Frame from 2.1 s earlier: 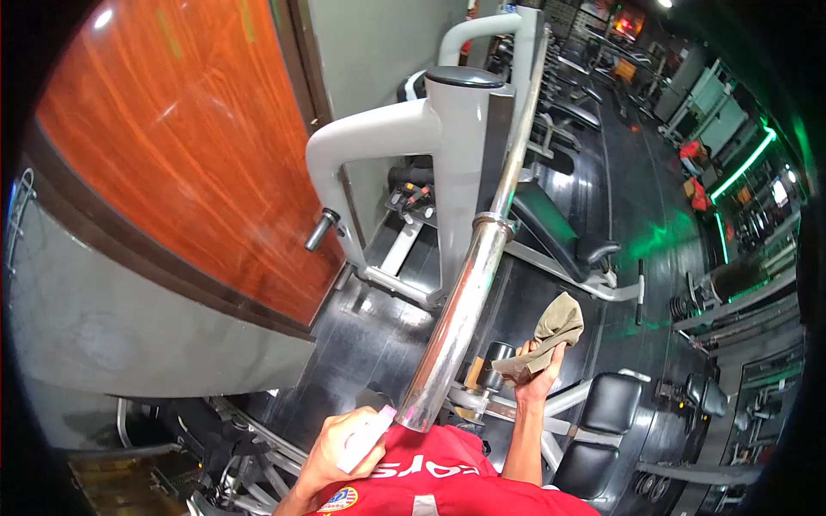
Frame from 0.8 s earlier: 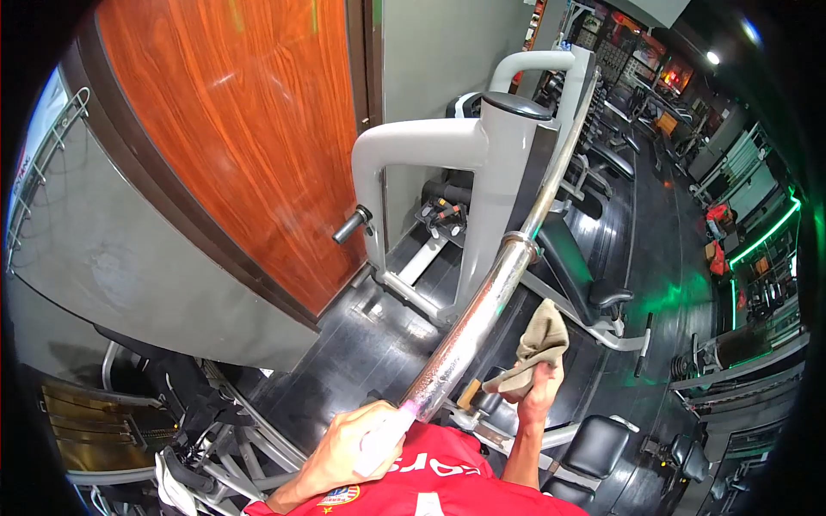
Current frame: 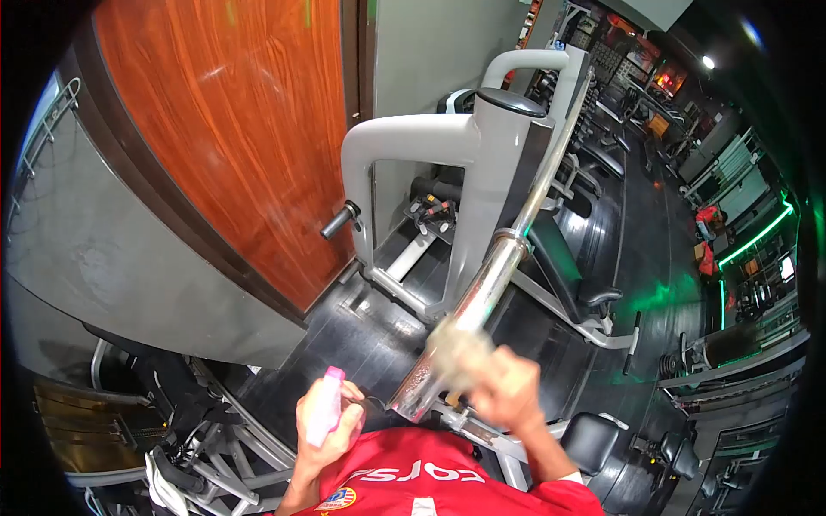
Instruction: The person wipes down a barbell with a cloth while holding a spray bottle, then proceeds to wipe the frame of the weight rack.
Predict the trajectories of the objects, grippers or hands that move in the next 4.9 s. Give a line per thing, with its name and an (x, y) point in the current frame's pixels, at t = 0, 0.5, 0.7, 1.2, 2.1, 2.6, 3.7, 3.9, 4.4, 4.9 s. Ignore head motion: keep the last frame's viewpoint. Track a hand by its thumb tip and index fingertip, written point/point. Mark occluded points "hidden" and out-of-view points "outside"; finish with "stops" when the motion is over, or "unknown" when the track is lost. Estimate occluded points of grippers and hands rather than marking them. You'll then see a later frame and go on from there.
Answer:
pink spray bottle: (328, 408) (343, 410) (343, 399) (350, 399) (347, 384) (349, 398) (367, 404) (371, 406) (392, 421) (344, 422)
beige cloth: (458, 353) (507, 267) (426, 404) (442, 364) (510, 265) (441, 370) (427, 411) (490, 303) (524, 256) (486, 300)
left hand: (360, 407)/(349, 395) (370, 407)/(357, 393) (368, 397)/(350, 378) (387, 424)/(366, 380) (377, 406)/(360, 364) (363, 418)/(352, 378) (400, 400)/(378, 387) (407, 404)/(381, 388) (429, 417)/(401, 402) (386, 430)/(352, 403)
right hand: (474, 382)/(458, 355) (516, 304)/(510, 271) (457, 413)/(429, 399) (468, 388)/(445, 364) (521, 292)/(517, 263) (474, 377)/(445, 359) (460, 413)/(433, 388) (508, 329)/(497, 295) (529, 280)/(534, 255) (508, 322)/(496, 296)

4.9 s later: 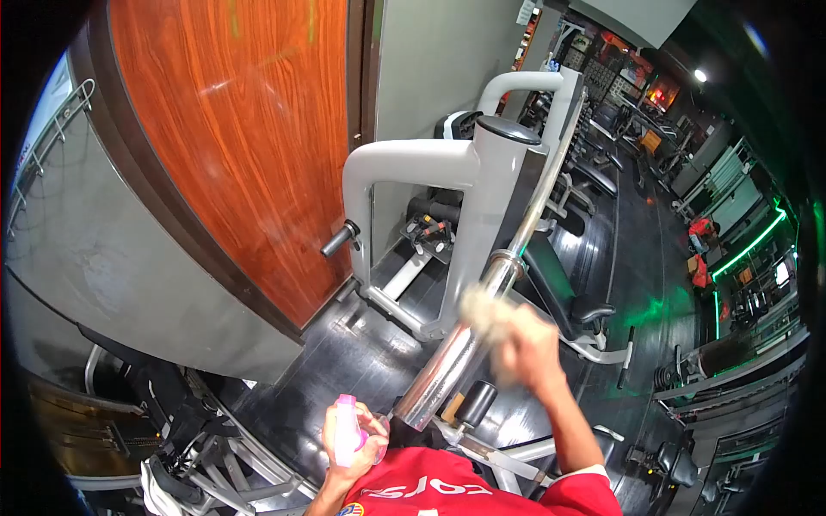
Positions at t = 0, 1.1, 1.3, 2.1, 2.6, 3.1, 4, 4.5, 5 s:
pink spray bottle: (351, 431) (364, 426) (368, 416) (374, 416) (375, 419) stops
beige cloth: (484, 316) (493, 286) (492, 282) (434, 410) (433, 383) (466, 334) (508, 279) (509, 278) (505, 287)
left hand: (392, 439)/(359, 414) (399, 438)/(373, 412) (405, 428)/(376, 404) (400, 432)/(380, 400) (412, 440)/(383, 401) (409, 439)/(381, 400) (413, 439)/(382, 400) (423, 444)/(381, 402) (429, 437)/(386, 402)
right hand: (505, 337)/(493, 312) (512, 309)/(504, 284) (507, 311)/(503, 280) (458, 423)/(428, 399) (468, 401)/(439, 376) (486, 360)/(472, 331) (515, 302)/(513, 274) (518, 295)/(515, 271) (520, 314)/(518, 285)

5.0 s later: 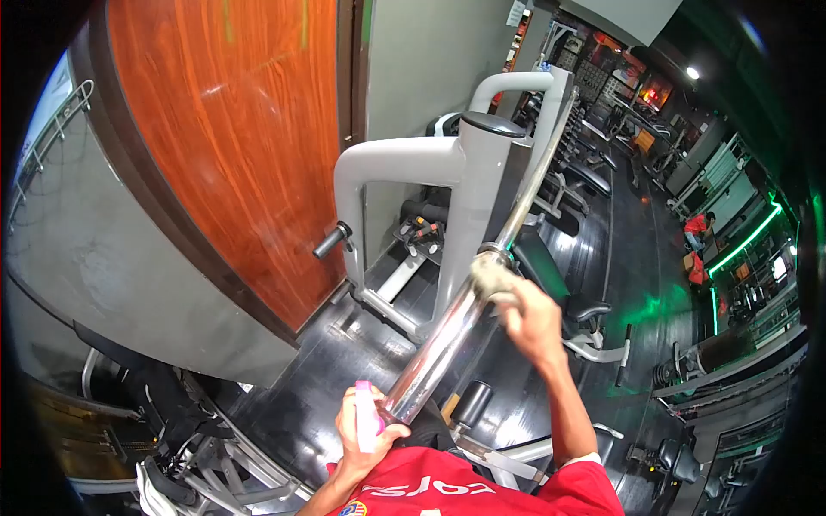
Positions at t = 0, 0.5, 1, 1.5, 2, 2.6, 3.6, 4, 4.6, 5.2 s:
pink spray bottle: (366, 417) (382, 426) (334, 432) (339, 432) (348, 423) (356, 412) (350, 415) (346, 416) (345, 414) (355, 406)
beige cloth: (492, 279) (511, 269) (475, 288) (495, 261) (471, 288) (495, 259) (466, 295) (416, 391) (438, 333) (467, 305)
left hand: (418, 431)/(374, 396) (417, 428)/(394, 411) (358, 422)/(344, 410) (366, 429)/(355, 417) (380, 423)/(363, 409) (391, 420)/(369, 400) (380, 420)/(361, 398) (373, 420)/(354, 397) (374, 422)/(354, 395) (394, 414)/(366, 391)
right hand: (508, 306)/(504, 276) (523, 284)/(524, 261) (492, 315)/(482, 284) (511, 277)/(505, 250) (497, 301)/(479, 280) (507, 284)/(503, 258) (492, 313)/(476, 289) (444, 398)/(417, 374) (464, 347)/(452, 323) (496, 319)/(474, 292)

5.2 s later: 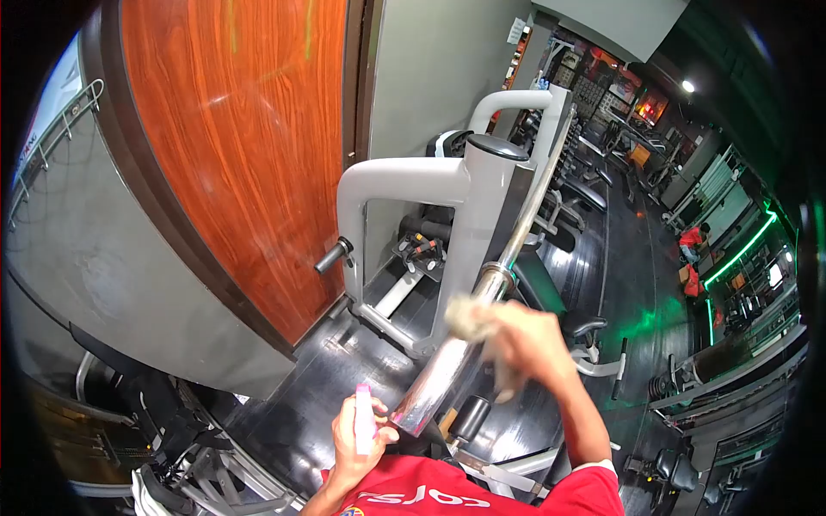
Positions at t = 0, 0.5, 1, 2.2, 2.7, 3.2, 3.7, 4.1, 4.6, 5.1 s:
pink spray bottle: (364, 419) (376, 420) (391, 438) (366, 443) (365, 444) (355, 448) (355, 444) (358, 434) (366, 426) (367, 427)
beige cloth: (472, 322) (454, 415) (481, 346) (465, 350) (438, 405) (417, 379) (427, 362) (487, 280) stops
left hand: (402, 427)/(374, 405) (419, 426)/(388, 405) (422, 433)/(401, 418) (403, 459)/(380, 431) (402, 458)/(381, 431) (391, 458)/(369, 434) (393, 452)/(370, 430) (390, 443)/(371, 420) (404, 436)/(382, 411) (408, 436)/(381, 412)
right hand: (500, 336)/(480, 310) (481, 420)/(448, 399) (507, 369)/(491, 338) (486, 363)/(470, 340) (467, 411)/(436, 386) (444, 397)/(433, 374) (450, 380)/(436, 357) (499, 294)/(499, 275) stops

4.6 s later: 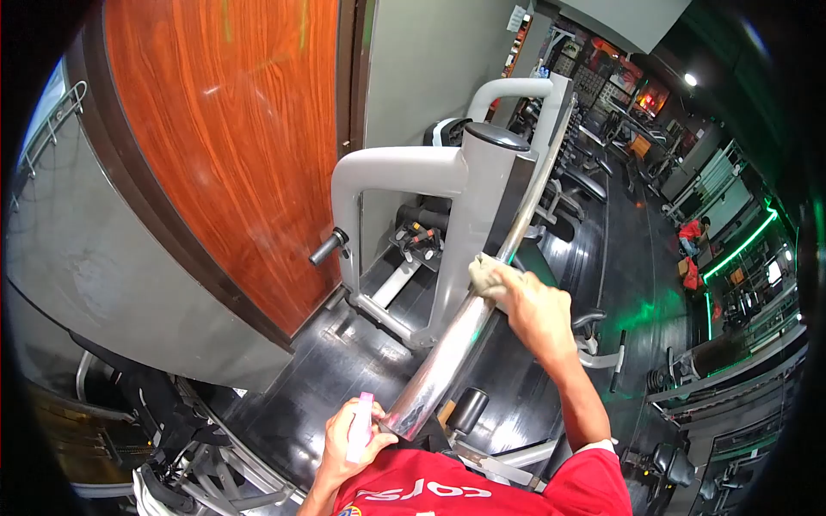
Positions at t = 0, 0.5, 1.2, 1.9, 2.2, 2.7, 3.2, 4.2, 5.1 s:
pink spray bottle: (360, 428) (362, 429) (354, 436) (355, 436) (349, 436) (346, 438) (349, 436) (346, 447) (341, 453)
beige cloth: (488, 276) (487, 275) (411, 386) (448, 339) (440, 332) (452, 322) (470, 302) (450, 318) (443, 342)
left hand: (399, 438)/(376, 413) (403, 437)/(376, 413) (396, 443)/(369, 420) (397, 443)/(369, 421) (388, 440)/(363, 421) (385, 446)/(360, 423) (389, 445)/(363, 421) (387, 453)/(361, 430) (384, 459)/(356, 437)
right hand: (500, 297)/(500, 275) (501, 294)/(498, 273) (441, 395)/(423, 368) (467, 349)/(452, 328) (460, 347)/(452, 324) (471, 344)/(465, 321) (484, 323)/(480, 302) (455, 339)/(455, 316) (465, 370)/(451, 342)

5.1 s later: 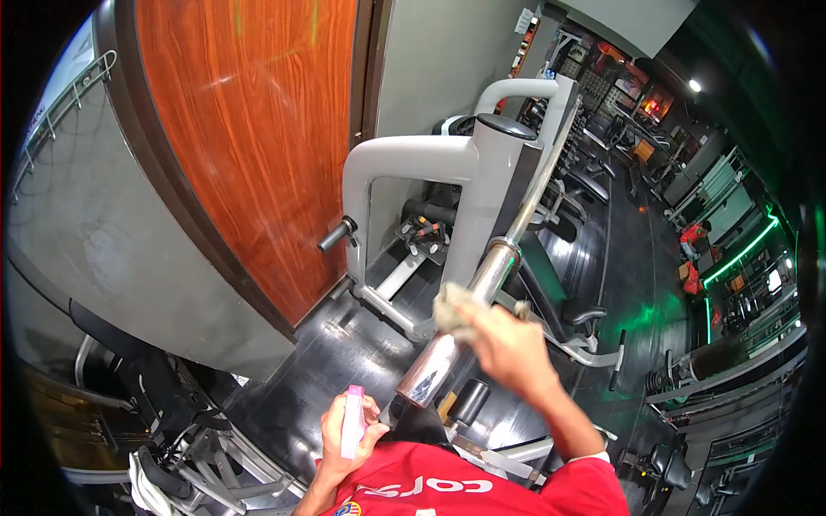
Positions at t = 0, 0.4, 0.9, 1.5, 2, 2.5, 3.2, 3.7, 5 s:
pink spray bottle: (352, 422) (360, 429) (392, 451) (485, 430) (504, 405) (516, 341) (517, 307) (517, 316) (511, 305)
beige cloth: (456, 311) (506, 273) (511, 271) (513, 270) (507, 346) (561, 323) (537, 243) (514, 252) (510, 252)
left hand: (396, 428)/(368, 405) (399, 435)/(374, 412) (426, 460)/(417, 439) (510, 446)/(511, 413) (534, 419)/(533, 376) (533, 358)/(525, 325) (536, 319)/(523, 293) (540, 330)/(524, 293) (538, 319)/(519, 285)
right hand: (477, 339)/(463, 311) (516, 297)/(513, 266) (516, 290)/(520, 265) (514, 284)/(522, 263) (520, 363)/(503, 367) (579, 324)/(566, 319) (542, 257)/(539, 243) (531, 264)/(517, 237) (514, 263)/(509, 244)

